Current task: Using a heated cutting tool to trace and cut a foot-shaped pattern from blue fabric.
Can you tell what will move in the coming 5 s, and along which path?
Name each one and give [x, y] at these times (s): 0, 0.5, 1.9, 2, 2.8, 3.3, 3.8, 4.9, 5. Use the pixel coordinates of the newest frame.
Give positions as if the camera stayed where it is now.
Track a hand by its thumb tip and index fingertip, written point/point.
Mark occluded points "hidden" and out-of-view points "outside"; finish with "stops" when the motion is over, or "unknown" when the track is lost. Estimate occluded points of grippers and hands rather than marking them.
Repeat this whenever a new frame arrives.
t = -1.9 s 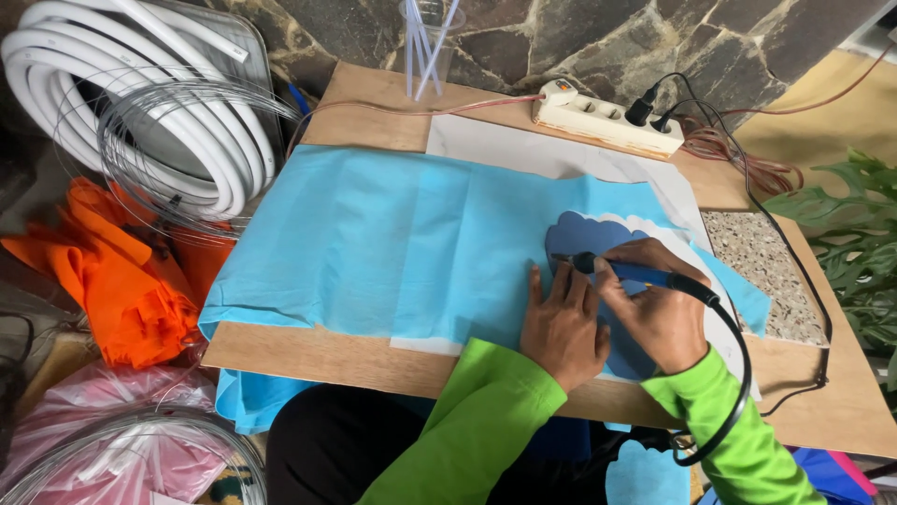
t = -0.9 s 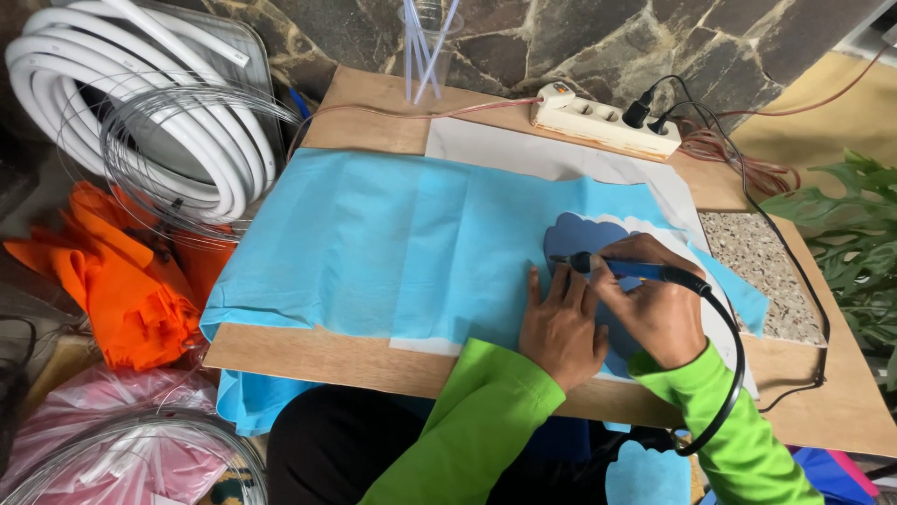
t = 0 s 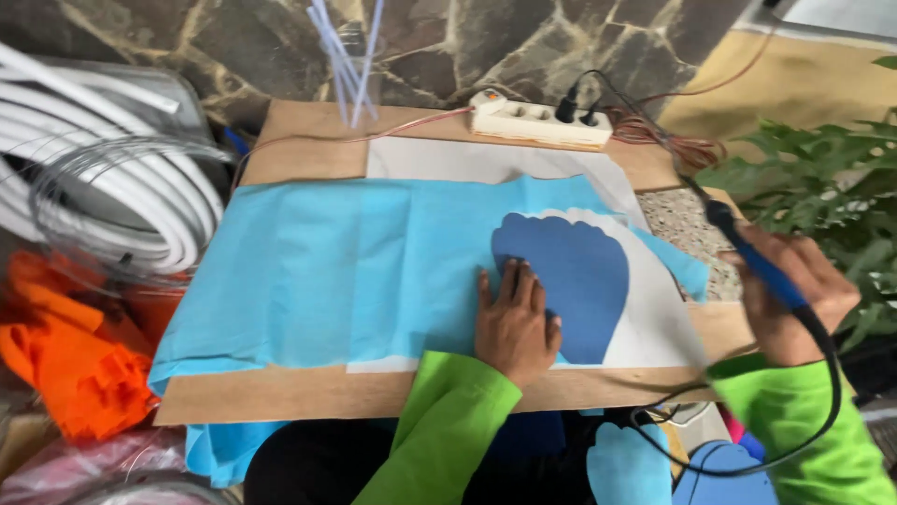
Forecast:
blue soldering iron: [754, 262] hidden [696, 254] stops
dark blue scalloped template: [566, 278] [566, 278] [566, 278] [566, 278] [566, 278] [566, 278] [555, 275] [549, 421] [551, 422]
light blue fabric sheet: [362, 276] [362, 276] [362, 276] [362, 276] [350, 247] [359, 238] stops
left hand: [559, 316]/[535, 275] [560, 319]/[542, 275] [559, 324]/[540, 279] [550, 325]/[536, 275] [455, 256]/[448, 217] [542, 336]/[545, 296] [538, 334]/[543, 299] [537, 479]/[534, 447] [539, 479]/[530, 444]
right hand: [734, 247]/[742, 230] [607, 440]/[619, 439] [553, 268]/[536, 235] [548, 268]/[530, 240] [547, 271]/[527, 245] [561, 266]/[544, 242] [609, 383]/[593, 333] outside/[655, 464] outside/[633, 467]

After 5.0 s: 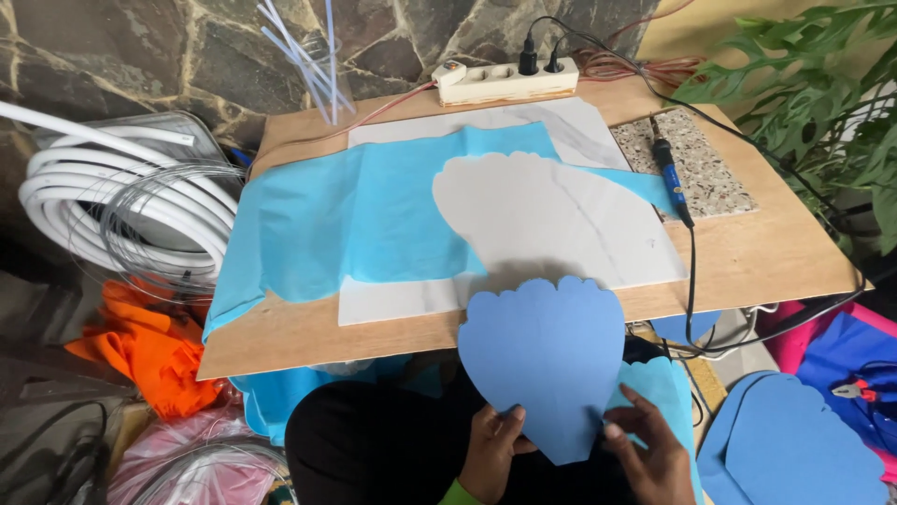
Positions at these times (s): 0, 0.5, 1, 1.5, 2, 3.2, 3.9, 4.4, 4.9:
dark blue scalloped template: [544, 359] [559, 349] [570, 344] [570, 343] [712, 435] [516, 216] stops
light blue scalloped fabric cutout: hidden hidden hidden hidden [536, 412] [568, 420] [678, 419] [685, 415] [672, 424]
stack of light blue fabric cutouts: [659, 400] [659, 400] [659, 400] [659, 400] [659, 400] [659, 400] [659, 421] [668, 420] [662, 430]
left hand: [520, 403]/[520, 378] [530, 446]/[530, 388] [545, 445]/[530, 384] [548, 425]/[539, 434] [493, 415]/[490, 416] [542, 481]/[547, 481] [639, 426]/[627, 438] [642, 412]/[621, 415] [571, 385]/[584, 382]
right hand: [611, 427]/[623, 389] [590, 435]/[600, 437] [592, 424]/[602, 462] [585, 428]/[589, 457] [785, 427]/[757, 411] [623, 448]/[574, 433] [699, 432]/[700, 428] [698, 428]/[696, 414] [678, 441]/[673, 413]

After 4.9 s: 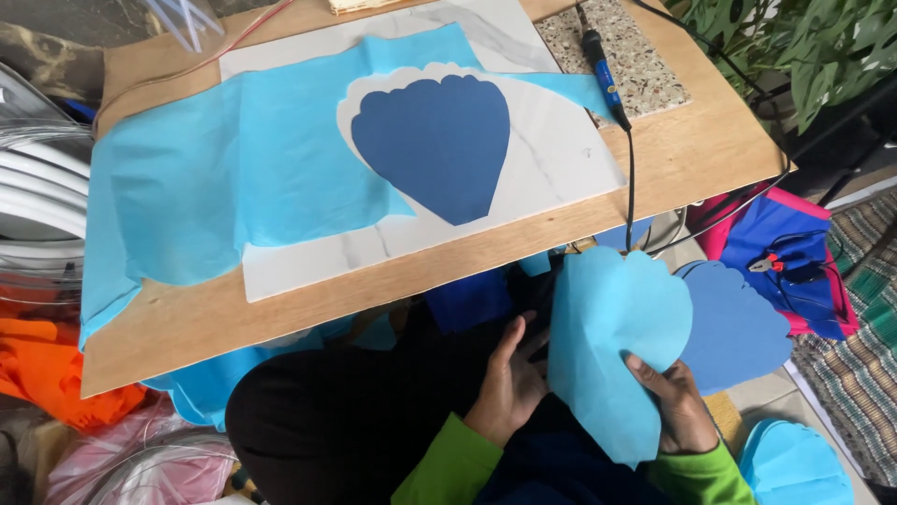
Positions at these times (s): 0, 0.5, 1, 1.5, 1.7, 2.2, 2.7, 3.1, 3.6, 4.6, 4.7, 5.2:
dark blue scalloped template: [435, 143] [435, 143] [435, 143] [449, 148] [488, 126] [343, 155] [347, 160] [371, 167] [367, 172] [343, 182] stops
light blue fabric sheet: [235, 168] [235, 168] [235, 168] [240, 177] [249, 192] [258, 222] [241, 217] stops
light blue scalloped fabric cutout: [621, 345] [620, 346] [572, 337] stops
stack of light blue fabric cutouts: [611, 353] [598, 352] [550, 348] stops
left hand: [518, 322]/[532, 314] [559, 324]/[534, 286] [447, 289]/[425, 253] [387, 224]/[344, 185] [419, 230]/[373, 186] [468, 213]/[438, 175] [389, 214]/[391, 227] [320, 157]/[250, 141] [294, 156]/[243, 130] [381, 221]/[356, 159] [382, 220]/[355, 158] [385, 228]/[353, 160]
right hand: [627, 358]/[620, 328] [629, 361]/[654, 351] [611, 319]/[629, 280] [497, 225]/[478, 211] [540, 173]/[535, 179] [378, 214]/[361, 207] [426, 180]/[404, 142] [433, 183]/[410, 142] [433, 180]/[415, 135] [430, 182]/[411, 152] stops

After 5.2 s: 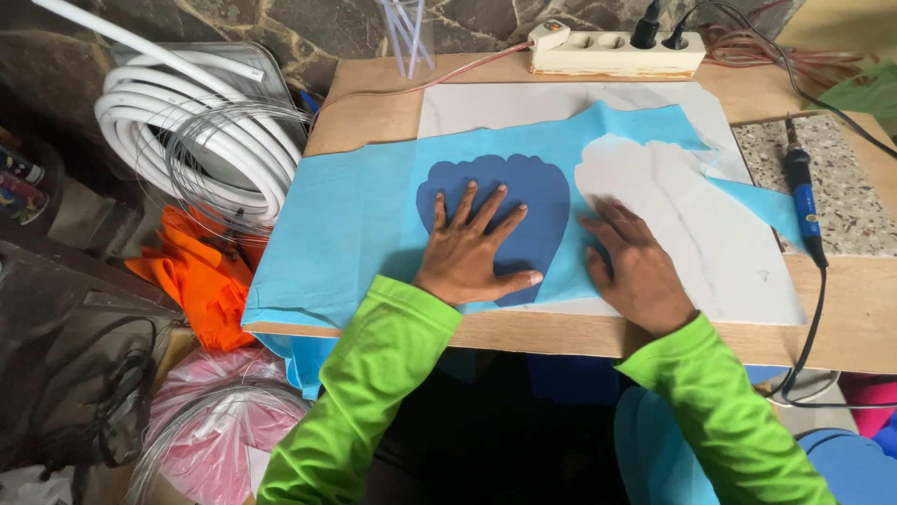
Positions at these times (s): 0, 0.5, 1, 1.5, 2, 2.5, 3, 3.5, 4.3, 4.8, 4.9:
left hand: [535, 279]/[524, 209] [535, 276]/[524, 206] [533, 266]/[523, 197] [532, 267]/[522, 198] [534, 264]/[523, 198] [526, 257]/[519, 197] [531, 254]/[523, 195] [533, 264]/[531, 202] [542, 278]/[537, 204] [541, 280]/[554, 197] [541, 280]/[553, 197]
right hand: [588, 251]/[579, 217] [587, 248]/[576, 216] [593, 237]/[577, 211] [592, 238]/[574, 211] [593, 240]/[579, 211] [597, 239]/[582, 210] [603, 243]/[593, 211] [602, 241]/[592, 211] [591, 286]/[576, 269] [858, 221]/[806, 182] [824, 208]/[784, 185]

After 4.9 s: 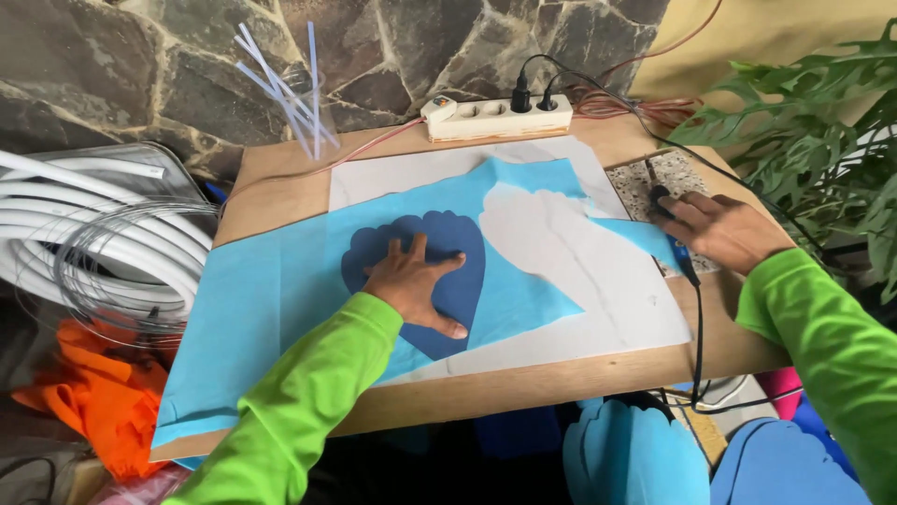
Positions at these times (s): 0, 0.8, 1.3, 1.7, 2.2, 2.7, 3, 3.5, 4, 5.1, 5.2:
blue soldering iron: [670, 227] [621, 234] [574, 240] [537, 249] [524, 254] [507, 283] [497, 300] [492, 324] [473, 349] [456, 396] [455, 400]
left hand: [462, 340]/[463, 256] [469, 338]/[463, 261] [460, 338]/[459, 261] [460, 335]/[462, 266] [460, 337]/[462, 268] [457, 337]/[462, 270] [455, 335]/[460, 270] [454, 334]/[461, 271] [447, 336]/[460, 269] stops

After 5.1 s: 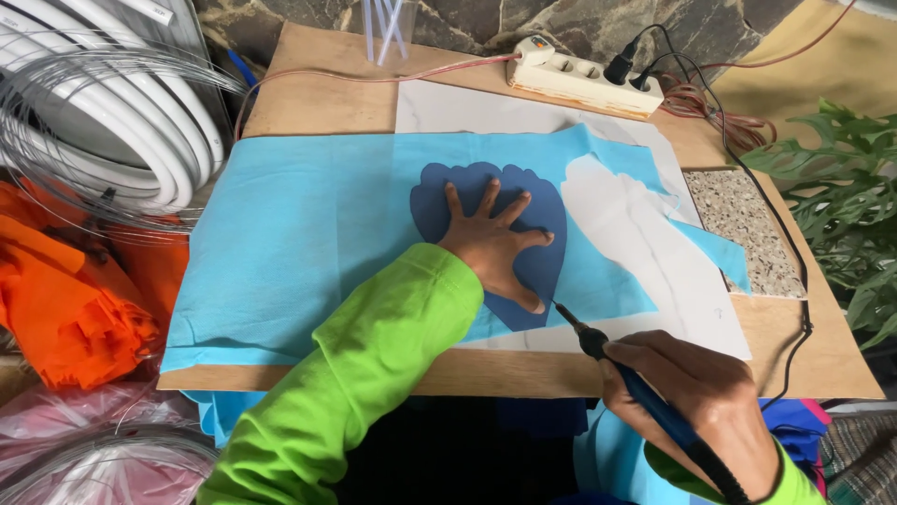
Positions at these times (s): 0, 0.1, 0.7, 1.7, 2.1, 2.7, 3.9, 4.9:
blue soldering iron: [645, 397] [645, 402] [644, 425] [670, 279] [660, 263] [655, 292] [656, 369] [644, 421]
right hand: [608, 368]/[609, 353] [609, 371]/[608, 358] [608, 396]/[605, 382] [650, 250]/[646, 261] [634, 234]/[640, 263] [628, 261]/[629, 269] [621, 328]/[620, 339] [610, 386]/[606, 385]

